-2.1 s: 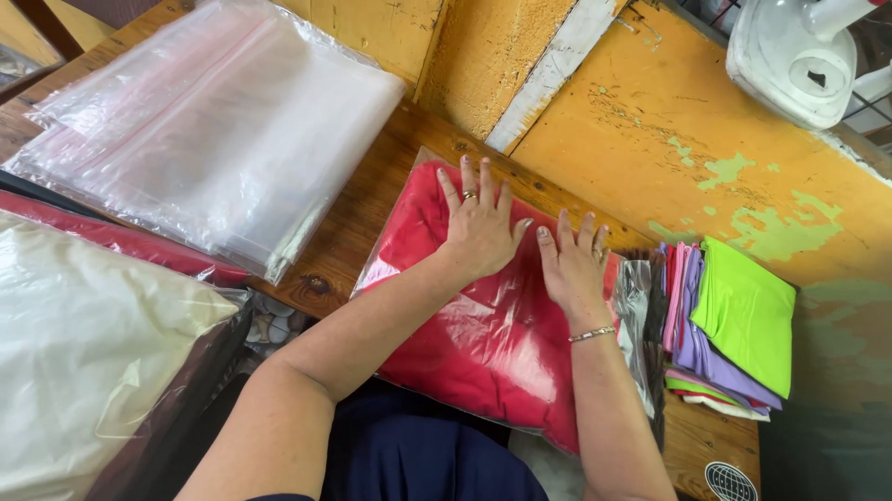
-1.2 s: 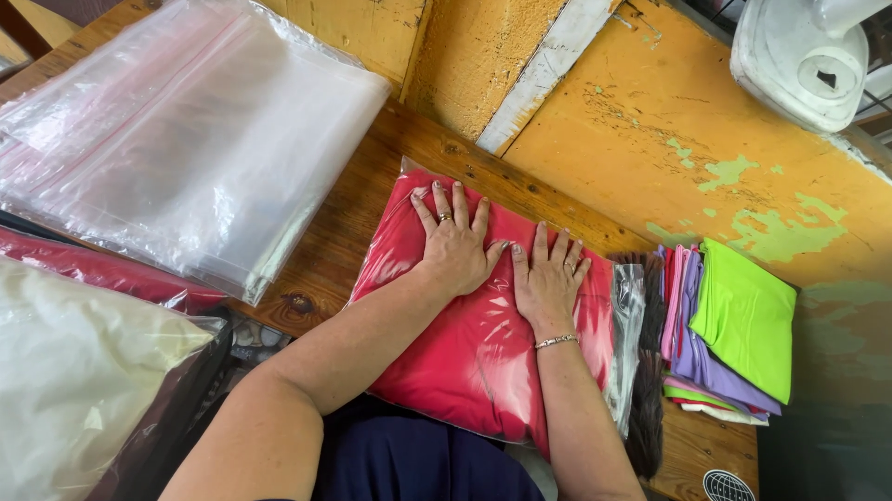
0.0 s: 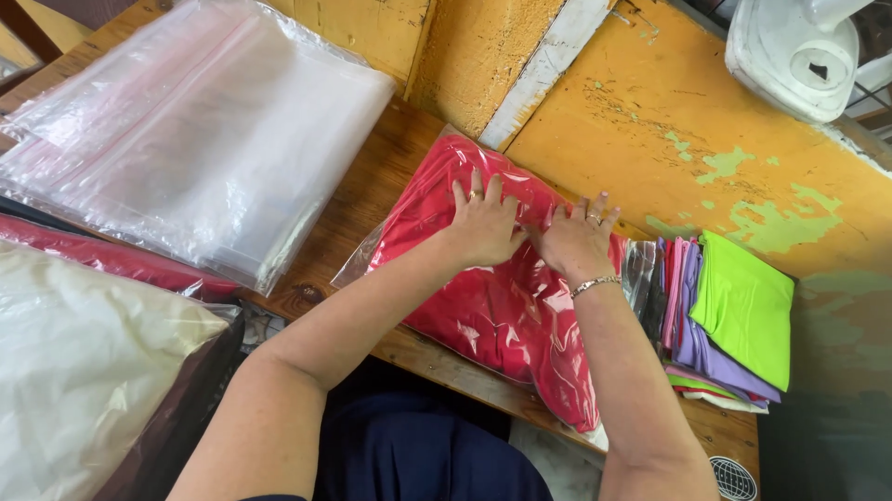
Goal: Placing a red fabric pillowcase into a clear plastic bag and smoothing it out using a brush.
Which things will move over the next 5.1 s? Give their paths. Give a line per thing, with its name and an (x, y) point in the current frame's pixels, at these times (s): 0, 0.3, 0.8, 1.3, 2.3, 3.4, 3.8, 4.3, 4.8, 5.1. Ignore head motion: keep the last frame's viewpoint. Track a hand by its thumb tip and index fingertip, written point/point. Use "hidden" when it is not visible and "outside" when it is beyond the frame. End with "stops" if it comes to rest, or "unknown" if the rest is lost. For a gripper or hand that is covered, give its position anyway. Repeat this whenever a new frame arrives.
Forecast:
red pillowcase in clear plastic bag: (495, 276) (496, 272) (500, 265) (501, 264) (498, 263) (465, 301) stops
left hand: (526, 239)/(509, 207) (504, 261)/(502, 221) (497, 266)/(501, 220) (495, 272)/(498, 225) (498, 273)/(499, 225) (518, 262)/(511, 216) (523, 257)/(512, 212) (521, 253)/(509, 208) (526, 224)/(503, 199) (497, 245)/(487, 200)
right hand: (531, 224)/(563, 207) (518, 268)/(543, 241) (512, 273)/(541, 240) (509, 277)/(537, 243) (507, 276)/(536, 242) (504, 316)/(524, 279) (533, 280)/(564, 251) (530, 275)/(561, 247) (540, 273)/(562, 247) (516, 392)/(517, 376)

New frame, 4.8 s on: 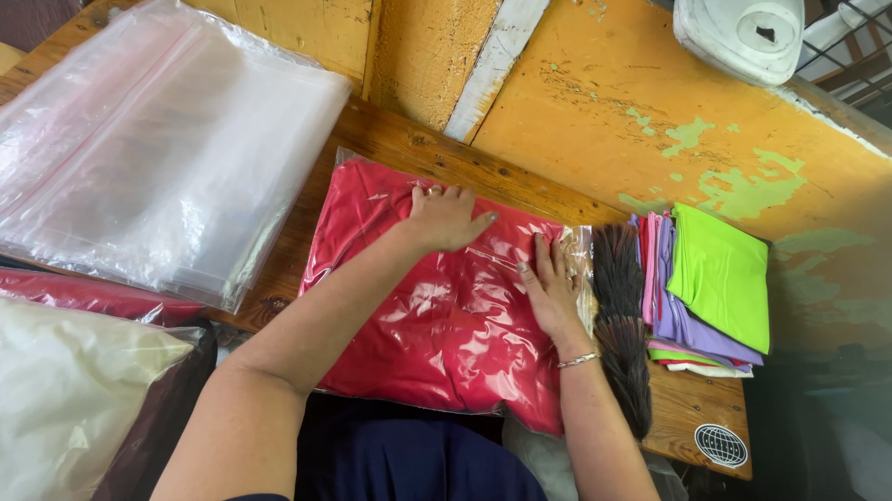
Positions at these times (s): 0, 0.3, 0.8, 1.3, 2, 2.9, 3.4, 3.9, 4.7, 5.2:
red pillowcase in clear plastic bag: (442, 292) (444, 294) (516, 197) (455, 282) (456, 277) (458, 285) (453, 288) (431, 293) (422, 292) (409, 299)
left hand: (497, 215)/(473, 192) (470, 239)/(457, 194) (561, 191)/(581, 179) (491, 285)/(497, 249) (497, 252)/(492, 204) (493, 281)/(487, 239) (479, 281)/(474, 239) (528, 250)/(512, 212) (475, 258)/(470, 216) (557, 245)/(555, 205)
right hand: (514, 263)/(536, 235) (495, 385)/(498, 369) (478, 312)/(501, 270) (440, 427)/(428, 376) (502, 284)/(536, 251) (511, 309)/(538, 272) (522, 315)/(544, 279) (517, 246)/(546, 225) (554, 238)/(565, 240) (553, 228)/(563, 228)

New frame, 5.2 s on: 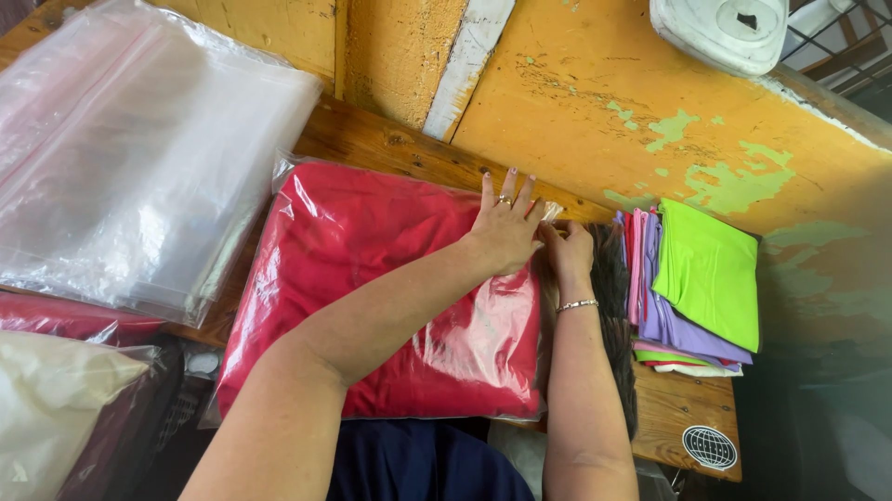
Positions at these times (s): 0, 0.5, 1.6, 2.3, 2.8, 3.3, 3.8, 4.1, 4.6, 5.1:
left hand: (542, 242)/(540, 200) (540, 256)/(535, 212) (534, 260)/(533, 223) (542, 217)/(539, 166) (534, 219)/(530, 218) (542, 218)/(543, 215) stops
right hand: (541, 223)/(552, 223) (542, 231)/(549, 234) (556, 225)/(560, 227) (525, 228)/(528, 224) (542, 229)/(544, 225) (545, 226)/(548, 221) (545, 226)/(550, 222) (545, 227)/(547, 226) stops

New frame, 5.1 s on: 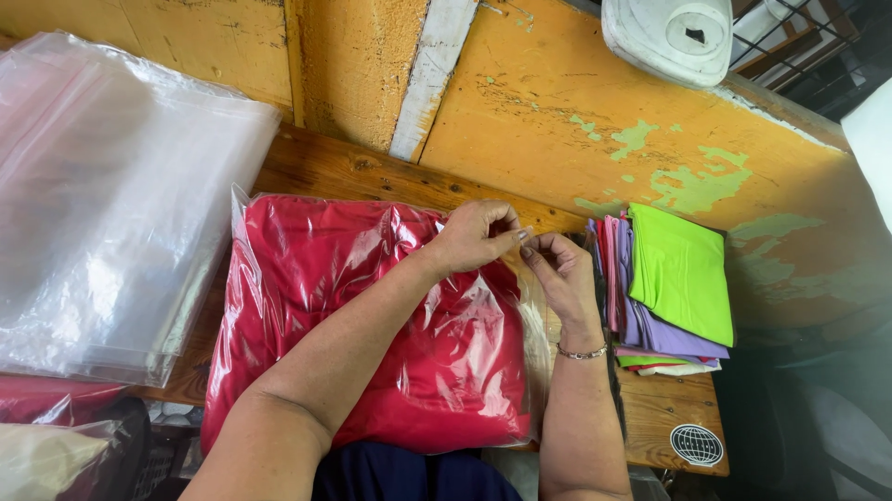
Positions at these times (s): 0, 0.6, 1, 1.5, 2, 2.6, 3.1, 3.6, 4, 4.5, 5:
left hand: (520, 236)/(517, 236) (519, 240)/(519, 228) (515, 244)/(515, 242) (513, 237)/(510, 234) (513, 241)/(518, 233) (516, 244)/(518, 238) (514, 237)/(513, 235) (516, 233)/(518, 232) (518, 241)/(517, 235) (510, 221)/(510, 219) (516, 248)/(519, 240)

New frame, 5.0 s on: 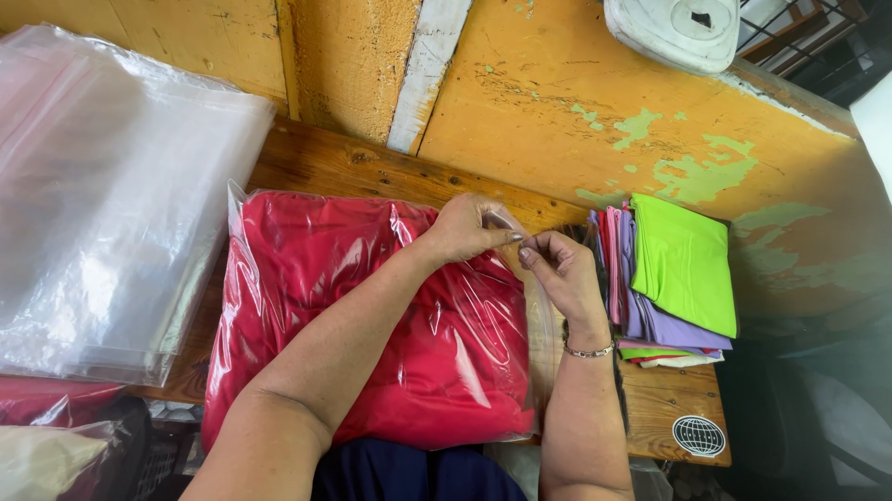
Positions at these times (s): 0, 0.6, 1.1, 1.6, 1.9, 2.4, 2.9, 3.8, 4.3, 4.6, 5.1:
left hand: (517, 240)/(520, 232) (507, 228)/(506, 221) (504, 227)/(504, 216) (509, 233)/(513, 221) (501, 227)/(504, 213) (499, 221)/(500, 207) (506, 234)/(508, 208) (497, 227)/(500, 199) (484, 210)/(486, 180) (482, 209)/(486, 181) (487, 215)/(491, 188)
right hand: (520, 250)/(521, 247) (516, 259)/(520, 256) (510, 251)/(510, 250) (512, 241)/(505, 242) (515, 248)/(513, 252) (508, 250)/(508, 250) (514, 245)/(512, 243) (510, 255)/(511, 260) (507, 251)/(504, 256) (509, 244)/(505, 247) (500, 247)/(500, 243)

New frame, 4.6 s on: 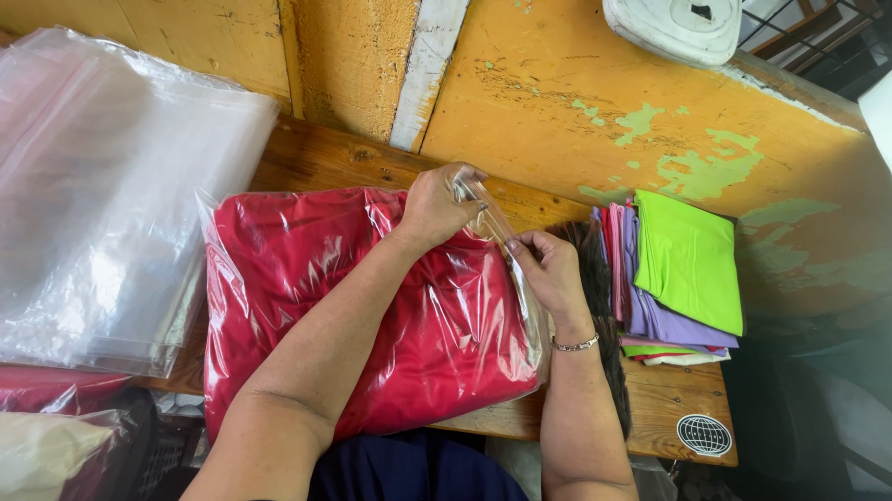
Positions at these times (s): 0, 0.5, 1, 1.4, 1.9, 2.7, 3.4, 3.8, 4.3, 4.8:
red pillowcase in clear plastic bag: (369, 309) (371, 310) (371, 309) (367, 309) (361, 305) (356, 301) (356, 301) (356, 301) (354, 299) (347, 296)
left hand: (482, 206)/(487, 179) (487, 212)/(491, 185) (489, 211)/(494, 184) (482, 207)/(485, 180) (468, 197)/(473, 174) (455, 186)/(458, 162) (459, 189)/(464, 167) (460, 187)/(464, 164) (455, 184)/(458, 160) (436, 173)/(438, 146)
right hand: (509, 241)/(505, 244) (500, 244)/(500, 240) (504, 241)/(500, 249) (507, 247)/(503, 256) (504, 250)/(501, 260) (507, 251)/(505, 263) (500, 251)/(498, 258) (505, 247)/(503, 260) (504, 251)/(505, 264) (502, 253)/(503, 268)

